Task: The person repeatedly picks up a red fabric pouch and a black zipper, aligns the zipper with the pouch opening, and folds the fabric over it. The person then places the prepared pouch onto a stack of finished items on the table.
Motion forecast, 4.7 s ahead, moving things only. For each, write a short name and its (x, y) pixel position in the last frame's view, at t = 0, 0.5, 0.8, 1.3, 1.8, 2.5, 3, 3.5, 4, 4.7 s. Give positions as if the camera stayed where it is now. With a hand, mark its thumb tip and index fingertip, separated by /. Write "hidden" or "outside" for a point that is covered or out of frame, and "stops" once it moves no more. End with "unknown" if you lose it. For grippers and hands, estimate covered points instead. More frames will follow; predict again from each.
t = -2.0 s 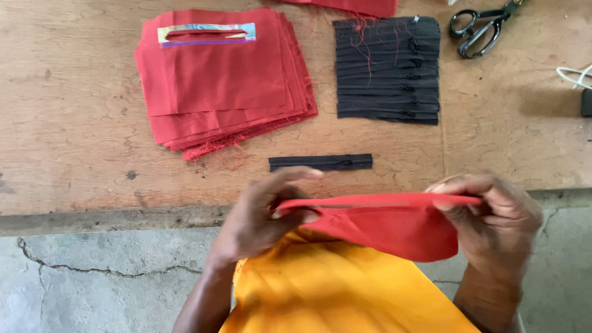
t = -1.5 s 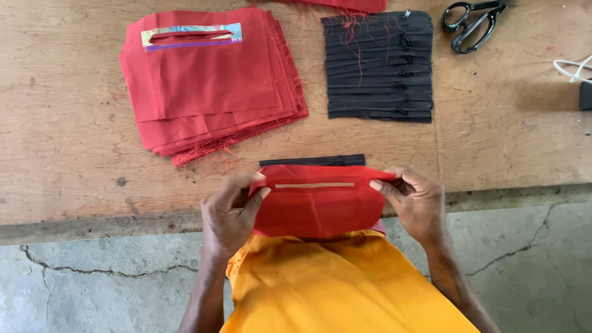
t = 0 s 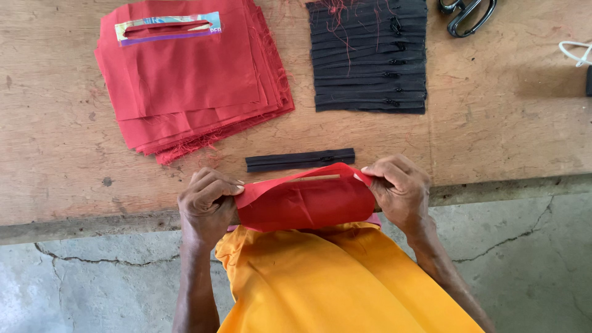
left hand: (232, 192)/(235, 191) (231, 192)/(236, 191) (232, 191)/(235, 191) (236, 190)/(235, 187) (236, 191)/(245, 181) (251, 190)/(242, 182) (248, 179)/(240, 174) (248, 179)/(241, 173) (254, 177)/(235, 163) (255, 177)/(237, 164)
right hand: (357, 174)/(365, 170) (355, 177)/(364, 172) (356, 177)/(363, 173) (356, 179)/(365, 172) (356, 179)/(366, 173) (358, 177)/(366, 170) (357, 168)/(367, 161) (354, 168)/(365, 161) (351, 170)/(372, 154) (330, 173)/(328, 165)

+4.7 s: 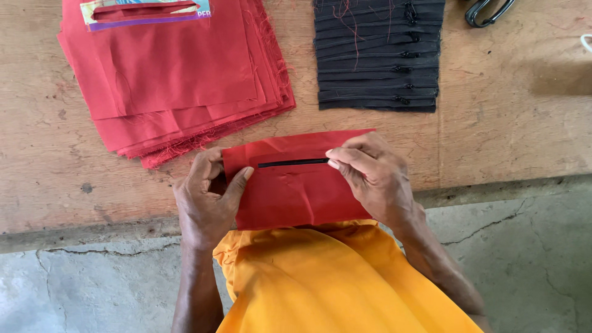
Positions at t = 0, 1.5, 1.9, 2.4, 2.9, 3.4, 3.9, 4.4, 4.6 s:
left hand: (247, 168)/(226, 154) (249, 176)/(230, 151) (250, 175)/(232, 150) (247, 167)/(226, 145) (246, 166)/(225, 142) (245, 161)/(242, 150) (237, 154)/(229, 144) (309, 163)/(311, 155) (269, 160)/(266, 158)
right hand: (331, 163)/(329, 154) (320, 164)/(319, 159) (304, 167)/(302, 160) (289, 169)/(288, 161) (290, 170)/(289, 162) (289, 168)/(288, 162) (322, 169)/(317, 142) (328, 162)/(325, 149) (348, 159)/(349, 149)

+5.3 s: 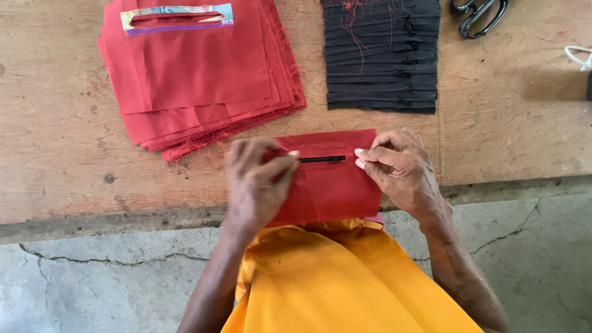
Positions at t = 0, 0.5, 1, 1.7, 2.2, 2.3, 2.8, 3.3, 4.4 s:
red fabric pouch panel with slit: (313, 178) (296, 180) (311, 181) (355, 207) (346, 189) (342, 157) outside outside outside
black zipper: (310, 160) (294, 165) (314, 172) (365, 203) (347, 173) (347, 135) outside outside outside
black zipper: (381, 106) (381, 106) (381, 106) (381, 106) (381, 106) (381, 106) (381, 106) (381, 106) (392, 83)
left hand: (296, 163)/(295, 157) (275, 158)/(267, 141) (300, 172)/(292, 134) (308, 190)/(319, 181) (283, 163)/(275, 156) (277, 126)/(262, 104) outside outside (372, 72)/(408, 24)
right hand: (359, 164)/(359, 157) (298, 169)/(293, 146) (341, 166)/(342, 155) (384, 174)/(384, 162) (387, 153)/(386, 145) (386, 121)/(386, 114) outside outside (394, 88)/(398, 69)

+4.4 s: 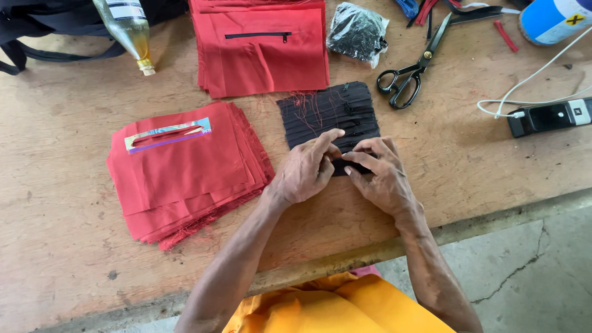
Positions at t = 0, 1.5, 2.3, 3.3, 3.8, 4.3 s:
black zipper: (340, 169) (341, 137) (357, 136) (317, 211) (311, 211) (297, 220)
left hand: (327, 162)/(340, 128) (332, 129)/(324, 124) (355, 150)/(348, 140) (303, 222)/(300, 217) (300, 224)/(296, 215) (252, 241)/(256, 233)
right hand: (348, 171)/(345, 157) (354, 148)/(355, 131) (362, 153)/(365, 133) (328, 206)/(334, 198) (328, 208)/(329, 201) (332, 211)/(330, 206)

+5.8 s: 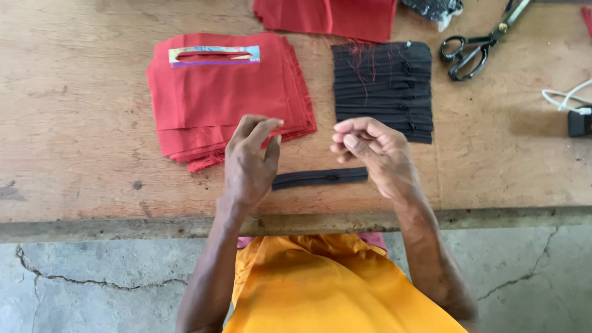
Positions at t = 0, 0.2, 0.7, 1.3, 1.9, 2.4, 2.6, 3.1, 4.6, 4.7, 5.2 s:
red fabric pouch panel with slit and colorful backing strip: (219, 81) (219, 81) (208, 86) (216, 89) (223, 75) (216, 50) (220, 34) (278, 108) (326, 207) stops
left hand: (275, 139)/(280, 119) (263, 129)/(273, 94) (260, 132)/(251, 80) (253, 121)/(246, 85) (208, 78)/(212, 87) (210, 88)/(208, 56) (181, 63)/(182, 64) (216, 122)/(191, 101) (277, 196)/(274, 187) (274, 197)/(273, 188) (268, 197)/(268, 193)
right hand: (348, 138)/(341, 129) (314, 121)/(307, 106) (287, 114)/(284, 96) (259, 113)/(274, 79) (259, 121)/(250, 85) (257, 119)/(253, 67) (253, 146)/(258, 70) (324, 107)/(325, 87) (376, 186)/(378, 177) (376, 185)/(377, 177) (370, 186)/(375, 179)

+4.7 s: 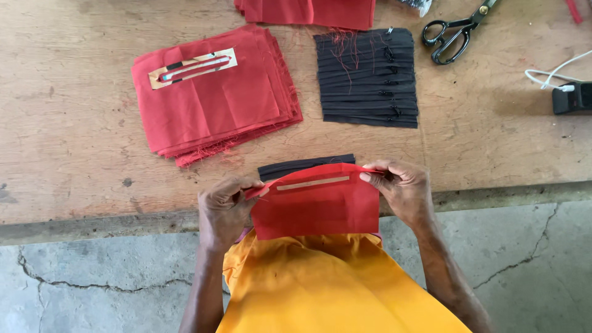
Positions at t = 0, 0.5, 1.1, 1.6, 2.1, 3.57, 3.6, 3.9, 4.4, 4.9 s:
left hand: (260, 193)/(258, 185) (254, 193)/(253, 189) (259, 191)/(248, 185) (248, 198)/(248, 193) (253, 201)/(247, 195) (260, 197)/(253, 191) (260, 195)/(253, 190) (259, 187)/(248, 184) (259, 186)/(250, 184) (259, 186)/(244, 178)
right hand: (365, 176)/(365, 168) (357, 179)/(362, 172) (355, 179)/(360, 174) (357, 180)/(362, 176) (355, 185)/(360, 179) (354, 184)/(359, 176) (354, 184)/(359, 175) (355, 177)/(361, 170) (352, 176)/(360, 171) (350, 179)/(363, 163)

